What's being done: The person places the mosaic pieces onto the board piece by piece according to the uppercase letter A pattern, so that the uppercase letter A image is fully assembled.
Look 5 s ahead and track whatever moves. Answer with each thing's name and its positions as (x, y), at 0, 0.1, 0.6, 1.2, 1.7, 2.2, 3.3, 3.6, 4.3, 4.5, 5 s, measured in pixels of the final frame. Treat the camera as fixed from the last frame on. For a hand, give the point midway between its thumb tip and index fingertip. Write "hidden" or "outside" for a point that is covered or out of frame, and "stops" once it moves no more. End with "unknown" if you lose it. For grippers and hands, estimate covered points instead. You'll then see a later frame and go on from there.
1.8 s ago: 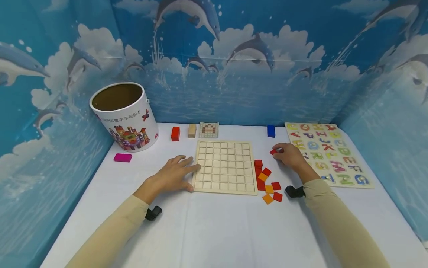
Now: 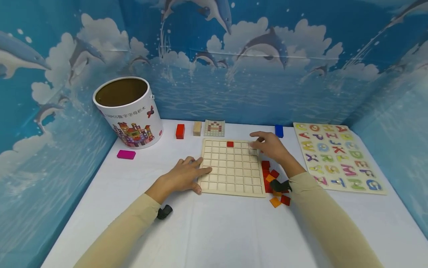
red square mosaic tile: (265, 164) (265, 164) (265, 164) (268, 160) (256, 149) (238, 150) stops
red square mosaic tile: (274, 173) (274, 173) (274, 173) (274, 173) (274, 173) (274, 173) (274, 173) (275, 172) (277, 166) (276, 161) (248, 155)
right hand: (256, 140) (269, 146) (273, 162) (274, 161) (262, 147) (244, 150) (280, 173) (281, 173) (282, 167) (281, 161) (255, 156)

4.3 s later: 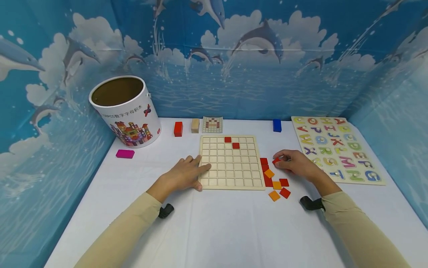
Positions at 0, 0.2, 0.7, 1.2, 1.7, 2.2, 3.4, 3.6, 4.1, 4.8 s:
red square mosaic tile: (276, 161) (274, 156) (246, 151) stops
red square mosaic tile: (264, 161) (264, 161) (264, 161) (264, 161) (267, 155) (268, 151) (245, 159) stops
red square mosaic tile: (284, 182) (284, 182) (284, 182) (284, 182) (284, 182) (284, 182) (284, 182) (284, 182) (284, 180) (266, 154)
right hand: (280, 162) (279, 156) (254, 151) (259, 149) (274, 154) (274, 151) (264, 155) (282, 166) (288, 181) (270, 154)

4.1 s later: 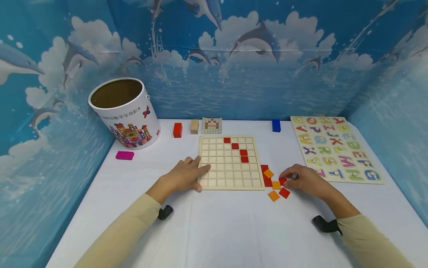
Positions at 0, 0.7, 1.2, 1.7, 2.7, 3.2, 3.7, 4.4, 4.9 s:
red square mosaic tile: (283, 180) (265, 154) (246, 164) stops
red square mosaic tile: (284, 193) (284, 193) (284, 193) (284, 193) (284, 193) (284, 191) (285, 184) (233, 145) (219, 146)
right hand: (287, 181) (269, 155) (253, 164) (259, 163) (289, 187) (288, 192) (289, 184) (240, 145) (226, 145)

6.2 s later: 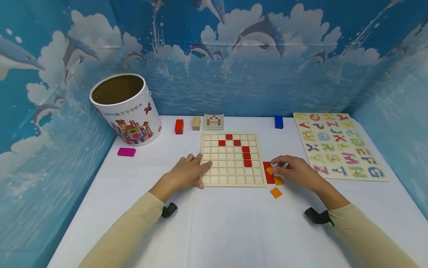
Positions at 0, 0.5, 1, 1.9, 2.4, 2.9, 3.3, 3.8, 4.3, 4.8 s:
red square mosaic tile: (266, 165) (266, 165) (268, 165) (218, 148) (214, 150) stops
red square mosaic tile: (268, 174) (268, 174) (268, 174) (268, 174) (268, 174) (268, 174) (268, 174) (271, 172) (244, 151) (215, 155)
orange square mosaic tile: (270, 170) (277, 171) (279, 175) stops
right hand: (278, 170) (281, 166) (276, 164) (224, 148) (229, 146) (271, 169) (272, 169) (272, 169) (249, 151) (222, 155)

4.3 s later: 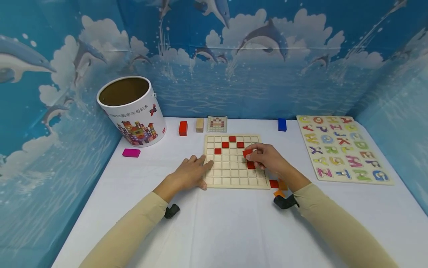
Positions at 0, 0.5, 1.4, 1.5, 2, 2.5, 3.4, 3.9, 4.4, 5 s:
red square mosaic tile: (247, 153) (219, 156) stops
red square mosaic tile: (274, 184) (274, 184) (274, 184) (274, 184) (273, 183) (275, 183) (244, 162) (220, 163) stops
right hand: (252, 153) (225, 157) (274, 164) (276, 171) (277, 180) (278, 183) (248, 162) (226, 164) (229, 163) (294, 174)

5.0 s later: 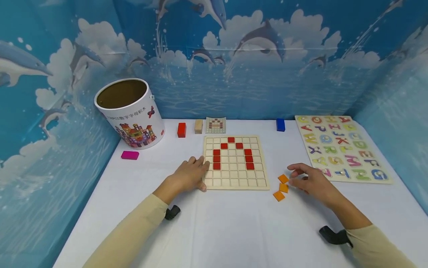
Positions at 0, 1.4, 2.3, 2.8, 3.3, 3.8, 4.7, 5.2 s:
orange square mosaic tile: (283, 179) (286, 165) (226, 159) stops
orange square mosaic tile: (284, 188) (284, 188) (284, 188) (284, 188) (284, 188) (284, 188) (284, 175) (265, 151)
right hand: (293, 174) (289, 164) (233, 159) (239, 154) (288, 169) (285, 186) (285, 175) (272, 151)

